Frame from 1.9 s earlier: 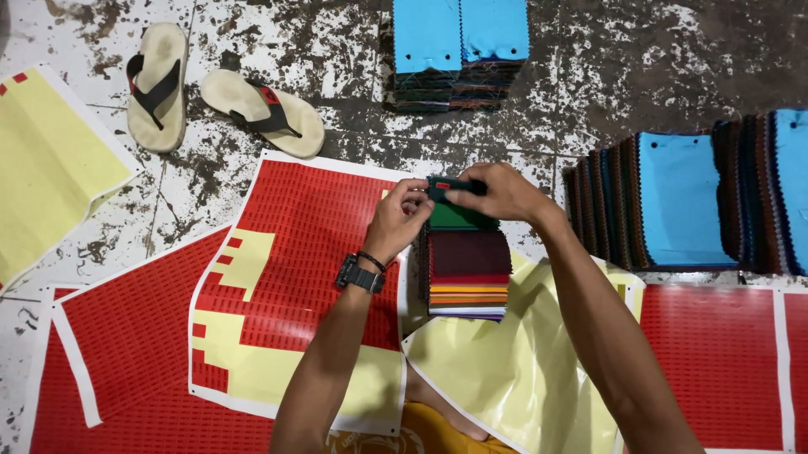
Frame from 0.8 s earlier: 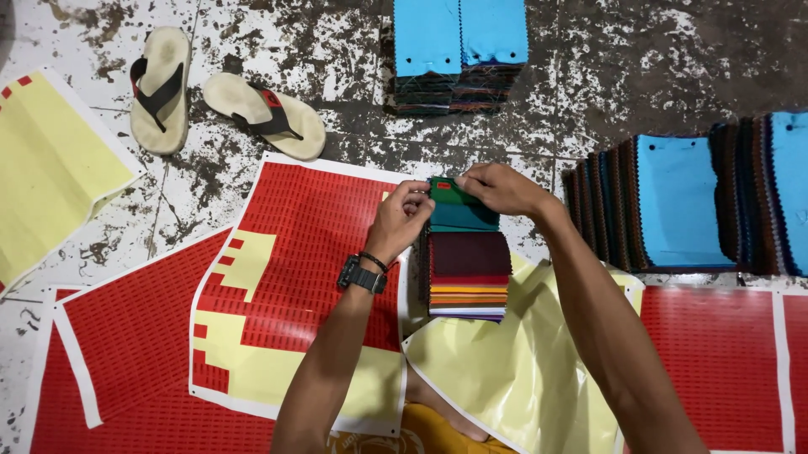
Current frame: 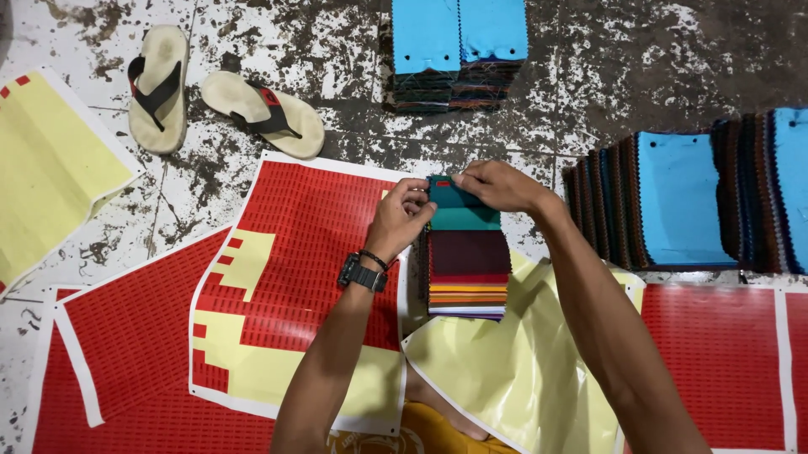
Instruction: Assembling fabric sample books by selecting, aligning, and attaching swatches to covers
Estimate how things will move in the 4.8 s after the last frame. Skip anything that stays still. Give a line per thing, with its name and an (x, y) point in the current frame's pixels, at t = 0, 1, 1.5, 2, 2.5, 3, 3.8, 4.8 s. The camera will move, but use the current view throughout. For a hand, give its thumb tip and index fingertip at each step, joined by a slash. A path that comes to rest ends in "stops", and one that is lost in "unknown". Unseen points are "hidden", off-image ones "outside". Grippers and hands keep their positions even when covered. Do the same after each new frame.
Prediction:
left hand: (431, 209)/(426, 188) (421, 209)/(427, 186) (424, 207)/(424, 185) (425, 197)/(423, 187) (427, 202)/(424, 184) (424, 199)/(424, 184) (426, 209)/(425, 185) (430, 192)/(425, 181)
right hand: (459, 181)/(474, 201) (459, 196)/(465, 198) (457, 181)/(463, 193) (457, 199)/(462, 193) (461, 197)/(462, 184) (463, 189)/(470, 181) (466, 184)/(469, 188) (461, 206)/(460, 201)

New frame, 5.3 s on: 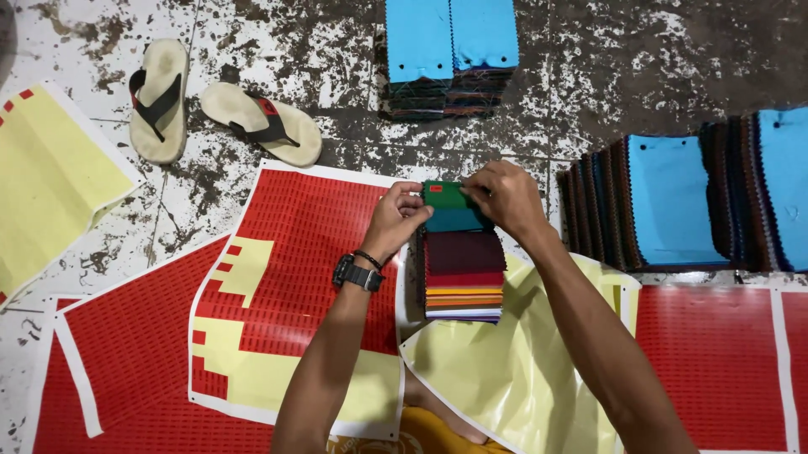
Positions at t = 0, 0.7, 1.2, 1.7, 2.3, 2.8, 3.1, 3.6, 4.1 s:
left hand: (431, 212)/(421, 190) (432, 215)/(419, 191) (418, 199)/(421, 192) (432, 217)/(419, 192) stops
right hand: (469, 188)/(470, 187) (469, 191)/(469, 185) (467, 221)/(471, 216) (472, 192)/(477, 192) (472, 192)/(469, 184) (474, 188)/(476, 194) (462, 212)/(456, 208) (469, 191)/(473, 195) (470, 195)/(473, 189)

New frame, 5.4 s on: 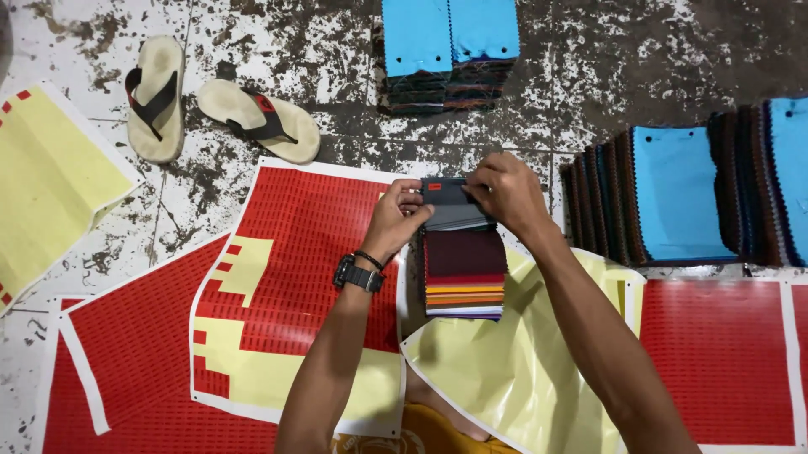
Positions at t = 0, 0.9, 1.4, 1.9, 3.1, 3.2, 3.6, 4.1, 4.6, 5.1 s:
left hand: (432, 212)/(420, 188) (430, 214)/(420, 188) (429, 215)/(419, 190) (428, 214)/(419, 190) (427, 214)/(420, 191) (426, 212)/(419, 191) (432, 216)/(419, 191) (419, 201)/(420, 192) (430, 214)/(418, 191) (429, 214)/(419, 191)
right hand: (472, 181)/(476, 186) (468, 190)/(472, 191) (469, 187)/(469, 188) (463, 195)/(464, 183) (455, 194)/(453, 194) (455, 200)/(454, 196) (470, 194)/(469, 184) (469, 220)/(473, 215) (470, 189)/(474, 189) (467, 197)/(464, 195)

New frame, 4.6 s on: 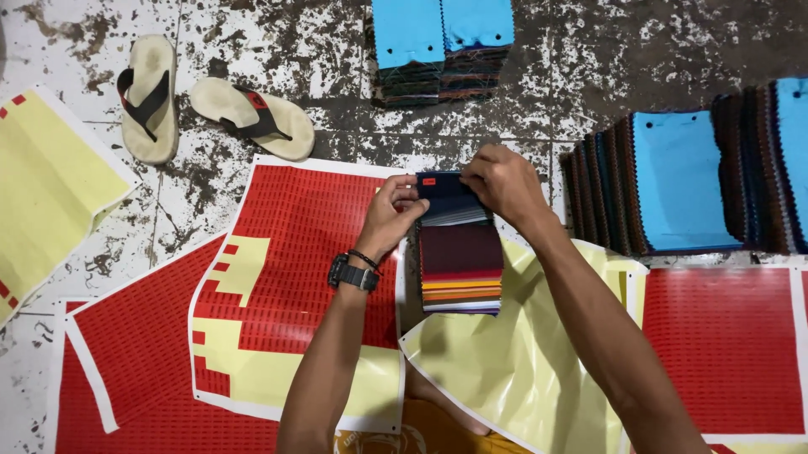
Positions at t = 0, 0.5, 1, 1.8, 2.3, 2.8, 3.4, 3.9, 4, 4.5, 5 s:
small red label sticker: hidden hidden hidden hidden (427, 181) (429, 183) hidden hidden hidden (387, 218) (385, 218)
left hand: (427, 206)/(415, 182) (425, 205)/(416, 182) (427, 206)/(415, 182) (426, 207)/(414, 184) (409, 193)/(414, 183) (425, 208)/(416, 184) (407, 193)/(415, 183) (423, 202)/(416, 184) (414, 193)/(416, 183) (390, 185)/(408, 182) (389, 185)/(408, 182)
right hand: (469, 178)/(472, 179) (465, 187)/(461, 185) (468, 187)/(466, 173) (467, 183)/(463, 183) (470, 206)/(468, 202) (466, 185)/(463, 176) (468, 210)/(470, 208) (465, 185)/(465, 179) stops

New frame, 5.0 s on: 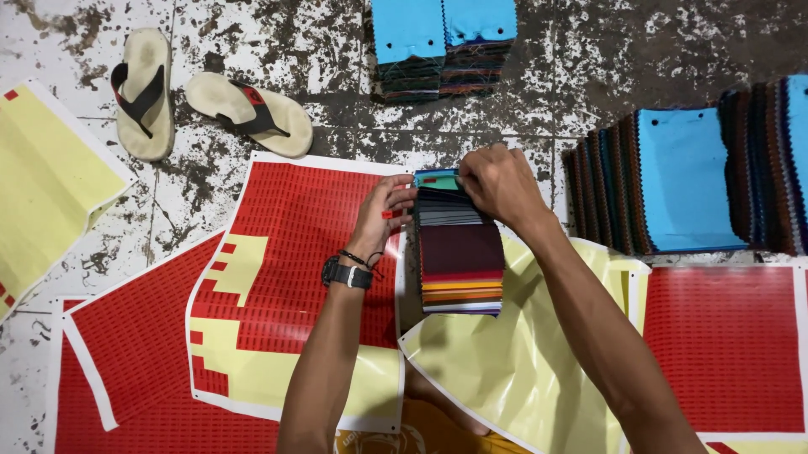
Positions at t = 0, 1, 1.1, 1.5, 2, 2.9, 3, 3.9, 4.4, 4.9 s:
small red label sticker: (386, 214) hidden hidden hidden hidden hidden (401, 214) (399, 202) (412, 207) (435, 193)
left hand: (390, 181)/(410, 178) (414, 200)/(413, 177) (410, 205)/(415, 181) (413, 201)/(422, 190) (419, 225)/(421, 184) (415, 188)/(424, 182) (406, 180)/(421, 178) (397, 163)/(428, 170) (409, 165)/(431, 171) (422, 198)/(423, 185)
right hand: (469, 177)/(469, 177) (469, 198)/(468, 194) (473, 205)/(469, 198) (462, 189)/(452, 167) (457, 230)/(451, 188) (465, 219)/(454, 186) (467, 218)/(452, 183) (453, 212)/(448, 205) (443, 200)/(439, 192) (447, 188)/(448, 187)

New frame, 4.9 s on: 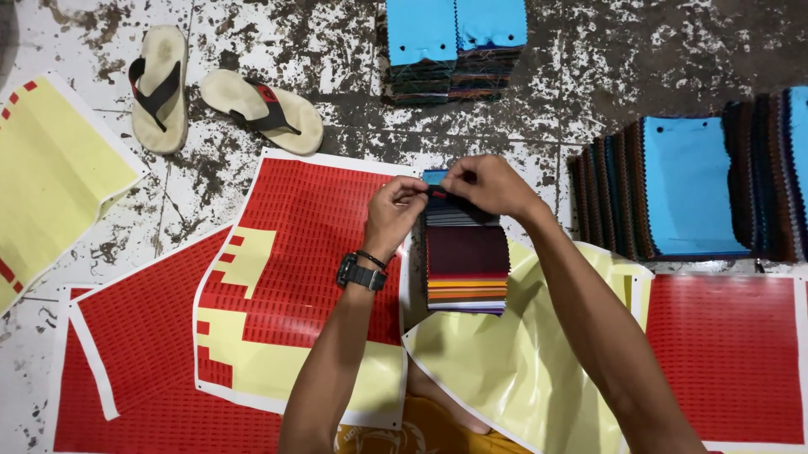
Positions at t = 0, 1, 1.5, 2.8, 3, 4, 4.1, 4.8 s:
small red label sticker: (438, 194) (437, 184) (437, 179) stops
left hand: (424, 199)/(426, 186) (425, 158)/(428, 153) (398, 146)/(405, 142) (425, 182)/(432, 180) (422, 172)/(428, 168) (426, 179)/(433, 165) (426, 180)/(432, 163) (433, 186)/(430, 163)
right hand: (450, 189)/(451, 188) (445, 190)/(439, 185) (451, 180)/(446, 184) (451, 189)/(441, 169) (449, 191)/(449, 181) (450, 188)/(447, 187) stops

